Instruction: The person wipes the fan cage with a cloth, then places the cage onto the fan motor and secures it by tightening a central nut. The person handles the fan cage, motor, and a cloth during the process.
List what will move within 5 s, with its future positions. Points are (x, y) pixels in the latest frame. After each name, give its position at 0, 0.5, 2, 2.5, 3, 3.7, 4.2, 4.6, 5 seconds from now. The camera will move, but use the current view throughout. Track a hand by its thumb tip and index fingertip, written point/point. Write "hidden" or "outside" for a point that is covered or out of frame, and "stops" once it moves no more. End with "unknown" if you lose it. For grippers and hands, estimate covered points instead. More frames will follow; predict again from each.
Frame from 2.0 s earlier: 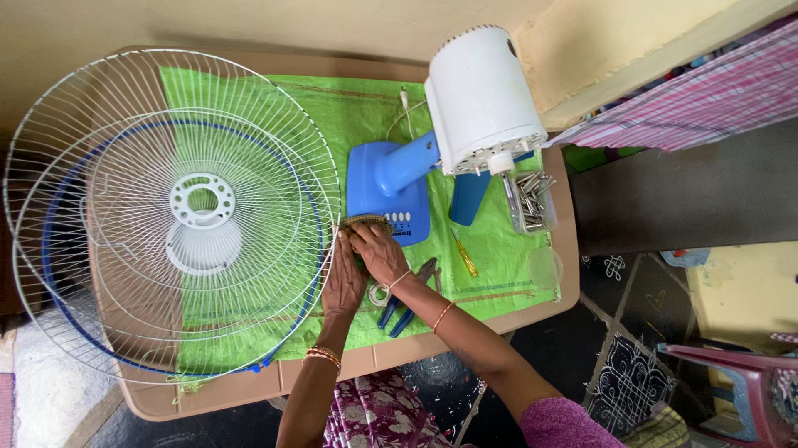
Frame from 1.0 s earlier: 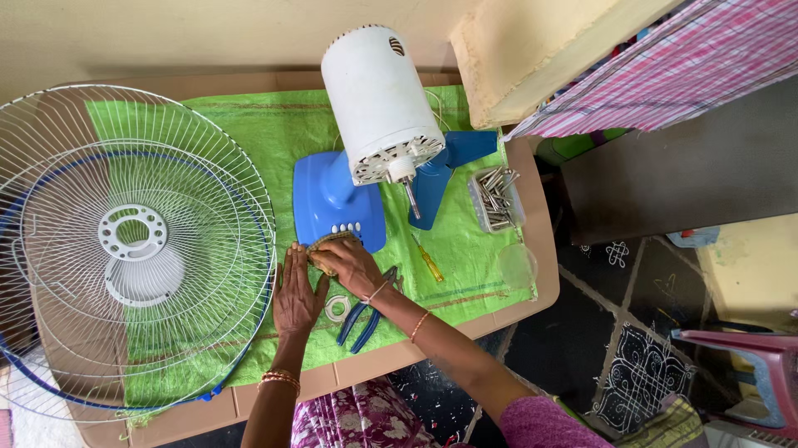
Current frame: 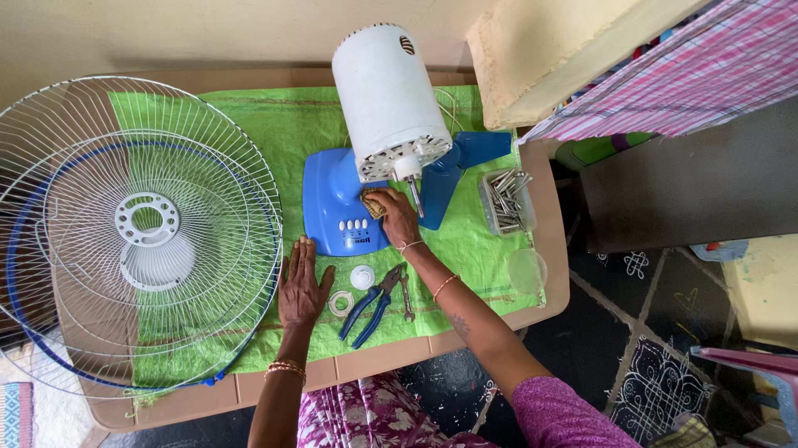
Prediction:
brown woven cloth: (373, 204) (393, 216) (381, 354) (325, 365) (313, 340) (342, 335) (308, 343) (335, 311) (361, 335)
white plastic ring nut: (340, 302) (340, 302) hidden (307, 332) (290, 331) (277, 313) (282, 332) (320, 324) (314, 320)
left hand: (331, 266)/(309, 238) (328, 288)/(317, 264) (337, 351)/(348, 309) (268, 338)/(297, 294) (263, 332)/(302, 289) (240, 301)/(270, 281) (236, 325)/(295, 295) (300, 303)/(326, 293) (311, 296)/(301, 285)
right hand: (385, 209)/(370, 195) (402, 226)/(390, 210) (373, 380)/(366, 358) (329, 381)/(307, 380) (315, 353)/(297, 357) (336, 336)/(334, 311) (318, 353)/(298, 336) (336, 318)/(330, 299) (358, 330)/(358, 313)

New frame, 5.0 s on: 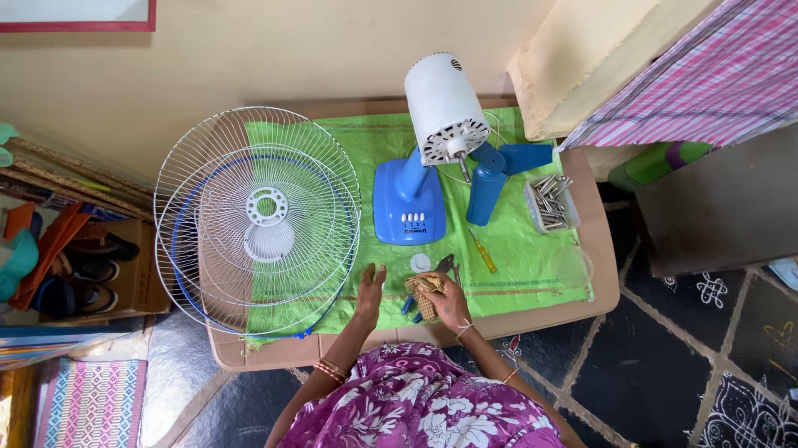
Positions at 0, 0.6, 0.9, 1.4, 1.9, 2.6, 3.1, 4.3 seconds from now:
brown woven cloth: (424, 294) (433, 288) (423, 291) (454, 305) (449, 297) (249, 365) (365, 251) (366, 221)
white wire fan cage: (266, 207) (266, 207) (267, 197) (260, 216) (303, 279) (352, 329) (325, 341) (317, 302)
left hand: (382, 267)/(373, 264) (283, 277)/(291, 277) (289, 276)/(285, 271) (228, 335)/(215, 312) (184, 382)/(175, 354) (222, 371)/(234, 315) (169, 396)/(187, 341) (154, 390)/(195, 323)
right hand: (421, 289)/(421, 276) (429, 278)/(430, 271) (419, 283)/(420, 273) (451, 298)/(448, 287) (451, 292)/(458, 279) (242, 388)/(239, 384) (365, 268)/(360, 270) (359, 233)/(377, 207)

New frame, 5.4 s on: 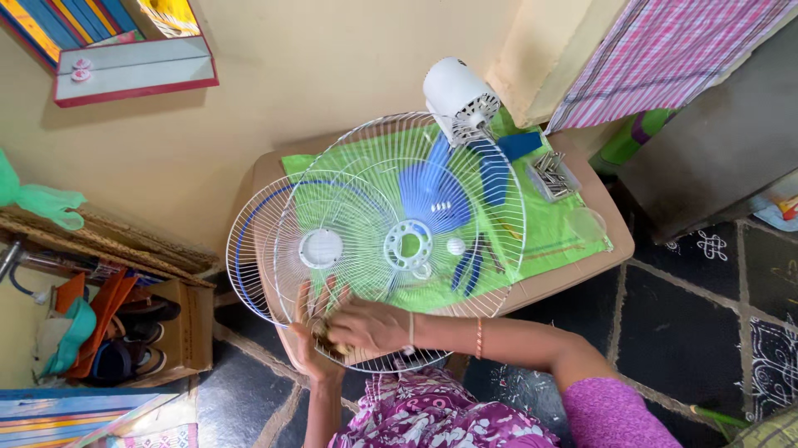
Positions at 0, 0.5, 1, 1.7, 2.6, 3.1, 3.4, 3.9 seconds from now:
brown woven cloth: (327, 336) (314, 229) (418, 247) (343, 219) (375, 320) (353, 264) (391, 304) (374, 234)
white wire fan cage: (407, 244) (412, 265) (344, 234) (410, 245) (364, 237) (381, 235) (373, 241) (378, 241)
left hand: (292, 326)/(309, 288) (296, 342)/(306, 294) (238, 349)/(246, 299) (299, 325)/(308, 283) (257, 331)/(272, 289) (265, 335)/(284, 291) (260, 338)/(282, 291) (259, 347)/(283, 294)
right hand: (338, 343)/(335, 337) (328, 251)/(316, 250) (420, 247)/(417, 243) (348, 236)/(339, 228) (375, 326)/(364, 322) (359, 277)/(346, 269) (392, 307)/(384, 301) (374, 261)/(365, 252)

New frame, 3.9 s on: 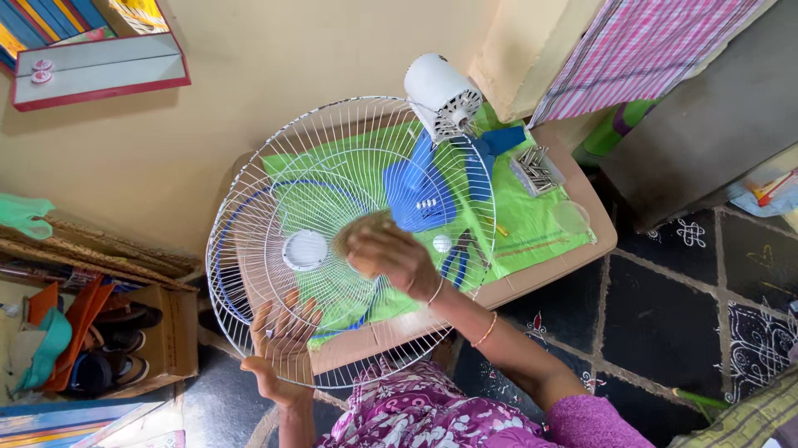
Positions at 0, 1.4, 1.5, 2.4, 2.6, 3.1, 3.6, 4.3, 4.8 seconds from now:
brown woven cloth: (359, 235) (349, 214) (298, 299) (393, 159) (391, 257) (384, 183) (355, 252) (381, 185) (414, 266)
white wire fan cage: (364, 243) (408, 248) (398, 245) (346, 265) (313, 244) (326, 252) (337, 242) (386, 256) (355, 257)
left hand: (242, 361)/(266, 302) (309, 357)/(307, 296) (293, 351)/(294, 296) (263, 374)/(241, 324) (234, 379)/(209, 328) (235, 371)/(227, 321) (241, 365)/(241, 313) (273, 359)/(283, 299) (247, 368)/(254, 311)
right hand: (360, 264)/(350, 254) (340, 223)/(339, 214) (310, 313)/(298, 313) (402, 186)/(395, 177) (393, 262)/(389, 264) (378, 198)/(378, 172) (354, 264)/(343, 253) (374, 195)/(375, 178) (419, 266)/(415, 257)

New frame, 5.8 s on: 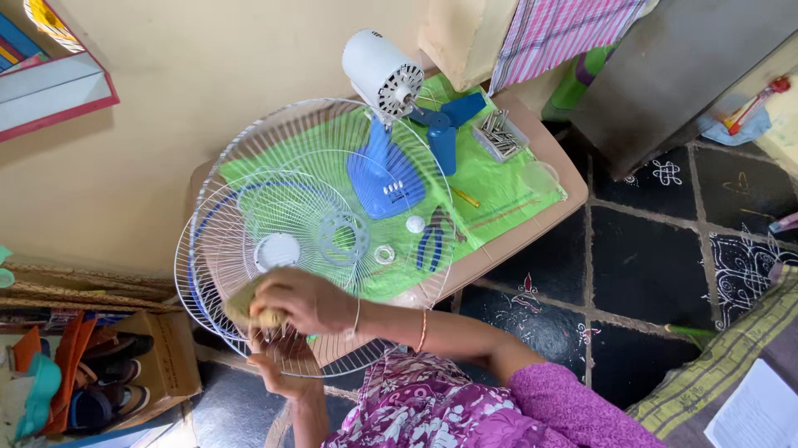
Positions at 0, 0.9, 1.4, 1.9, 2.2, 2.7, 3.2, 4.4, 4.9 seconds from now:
brown woven cloth: (253, 305) (340, 201) (374, 151) (369, 307) (318, 204) (311, 141) (354, 196) (385, 299) (421, 276)
white wire fan cage: (340, 236) (349, 233) (327, 232) (318, 225) (319, 230) (327, 241) (302, 239) (312, 222) (289, 226)
left hand: (250, 361)/(250, 314) (274, 339)/(258, 295) (251, 343)/(239, 297) (220, 342)/(230, 291) (222, 340)/(230, 291) (229, 346)/(238, 296) (210, 353)/(208, 311) (239, 329)/(216, 289) (222, 338)/(199, 308)
right hand: (266, 313)/(256, 312) (345, 216)/(339, 201) (370, 159)/(373, 141) (368, 323)/(367, 318) (328, 206)/(320, 197) (323, 157)/(316, 152) (371, 198)/(355, 189) (392, 297)/(379, 301) (428, 279)/(423, 267)

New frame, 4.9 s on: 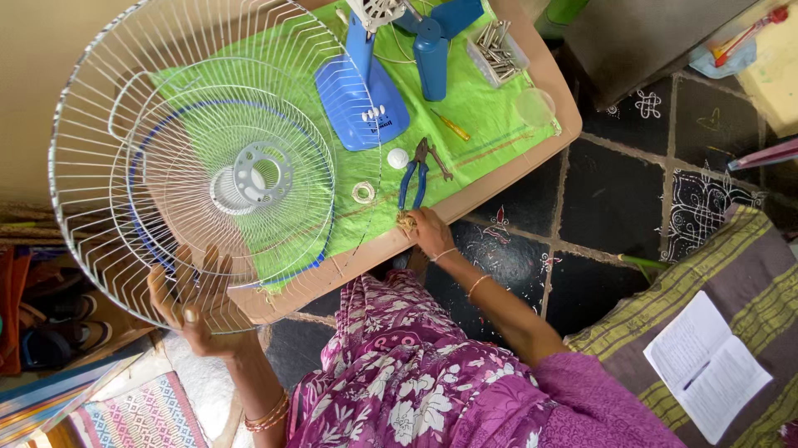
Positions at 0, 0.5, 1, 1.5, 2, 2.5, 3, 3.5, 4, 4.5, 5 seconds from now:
brown woven cloth: (407, 224) (380, 260) (338, 303) (475, 218) (352, 271) (438, 215) (368, 270) (320, 234) (216, 139) (322, 280) (188, 237)
white wire fan cage: (259, 173) (242, 177) (238, 179) (231, 195) (233, 190) (222, 202) (228, 200) (247, 182) (316, 182) (280, 189) (338, 204)
left hand: (189, 310)/(154, 274) (182, 320)/(147, 284) (173, 315)/(150, 284) (174, 338)/(147, 306) (178, 338)/(150, 301) (167, 352)/(139, 319) (173, 350)/(144, 316) (179, 337)/(141, 285) (215, 321)/(206, 256) (159, 342)/(170, 269) (204, 334)/(197, 271)
right hand: (414, 228)/(409, 215) (381, 267)/(380, 255) (343, 303)/(335, 297) (478, 220)/(471, 211) (354, 287)/(344, 277) (444, 225)/(430, 211) (372, 272)/(360, 262) (326, 235)/(313, 227) (218, 143)/(203, 125) (328, 274)/(316, 276) (220, 256)/(222, 251)

